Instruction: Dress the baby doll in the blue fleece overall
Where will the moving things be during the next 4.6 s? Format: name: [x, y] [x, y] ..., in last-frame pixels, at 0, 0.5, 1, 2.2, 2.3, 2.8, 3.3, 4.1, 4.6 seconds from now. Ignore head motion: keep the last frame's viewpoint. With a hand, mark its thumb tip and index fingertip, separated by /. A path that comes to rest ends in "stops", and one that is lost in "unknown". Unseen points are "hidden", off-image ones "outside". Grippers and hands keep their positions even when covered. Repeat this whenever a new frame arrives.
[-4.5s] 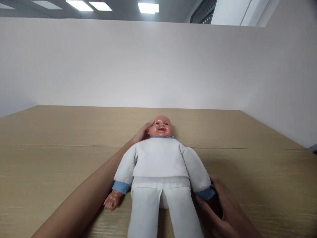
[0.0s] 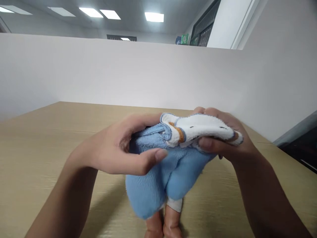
blue fleece elephant overall: [171, 155] [177, 161] [163, 158] [170, 178] [171, 175] [176, 179] [178, 163] [171, 165] [170, 219]
left hand: [165, 157]/[177, 142] [164, 128]/[164, 125] [167, 133]/[164, 129] [157, 139]/[161, 133] [158, 144]/[162, 136] [151, 146]/[154, 145] [140, 172]/[149, 155] [153, 194]/[164, 169] [157, 202]/[155, 189]
right hand: [195, 143]/[200, 134] [207, 152]/[203, 126] [186, 163]/[185, 155] [205, 211]/[178, 175] [207, 214]/[180, 181] [204, 224]/[174, 192] [190, 175]/[167, 159] [178, 192]/[165, 158] [165, 201]/[154, 194]

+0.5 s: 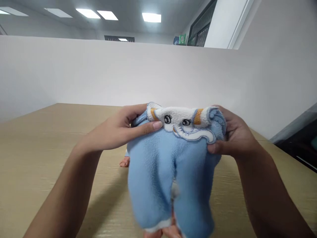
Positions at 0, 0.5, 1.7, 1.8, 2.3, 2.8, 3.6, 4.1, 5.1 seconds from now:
blue fleece elephant overall: [174, 159] [161, 157] [168, 176] [170, 173] [174, 176] [176, 161] [169, 164] [169, 217] [162, 208]
left hand: [161, 127]/[162, 125] [164, 132]/[162, 128] [155, 138]/[159, 132] [156, 142]/[160, 135] [150, 145]/[152, 144] [139, 170]/[148, 154] [152, 191]/[162, 167] [157, 200]/[154, 188] [146, 202]/[148, 178]
right hand: [204, 149]/[200, 125] [184, 161]/[183, 153] [202, 206]/[177, 173] [205, 209]/[178, 179] [201, 219]/[173, 189] [188, 172]/[166, 158] [177, 189]/[163, 157] [164, 199]/[153, 193] [158, 195]/[156, 192]

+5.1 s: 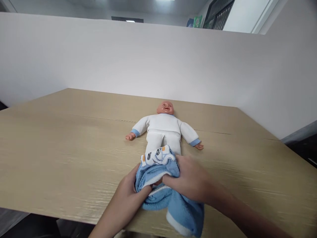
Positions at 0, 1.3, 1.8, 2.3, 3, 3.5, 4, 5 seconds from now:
blue fleece elephant overall: [166, 188] [160, 195] [161, 167] [161, 172] [167, 179] [172, 177] [175, 173] [171, 163]
left hand: [151, 182]/[153, 163] [146, 182]/[144, 169] [142, 160]/[143, 148] [145, 168]/[149, 148] [174, 167]/[167, 157] [167, 177]/[174, 169] [167, 177]/[177, 173] [169, 165]/[177, 161]
right hand: [163, 177]/[161, 175] [162, 186]/[156, 172] [160, 174]/[159, 155] [166, 166]/[165, 152] [183, 160]/[180, 154] [195, 154]/[184, 154] [192, 150]/[183, 153] [192, 176]/[176, 155]

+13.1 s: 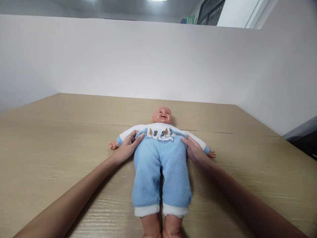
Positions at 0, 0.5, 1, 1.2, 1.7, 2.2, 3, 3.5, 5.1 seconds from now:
left hand: [144, 135]/[145, 138] [145, 142]/[147, 141] unknown
right hand: [181, 138]/[181, 139] [182, 142]/[178, 142] [182, 137]/[177, 136] [182, 137]/[177, 135] [182, 138]/[179, 136] [184, 139]/[184, 143] [173, 117]/[173, 121] [139, 131]/[133, 130] [150, 125]/[154, 124]

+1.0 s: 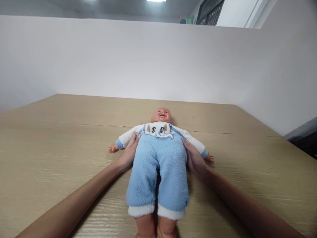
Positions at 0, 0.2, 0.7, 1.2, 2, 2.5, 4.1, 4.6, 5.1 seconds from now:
right hand: [182, 138]/[177, 136] [181, 138]/[177, 136] [182, 138]/[178, 137] [184, 139]/[184, 144] [172, 118]/[173, 122] [138, 132]/[132, 131] [149, 125]/[153, 125] [152, 121]/[154, 122] [153, 121]/[157, 122]

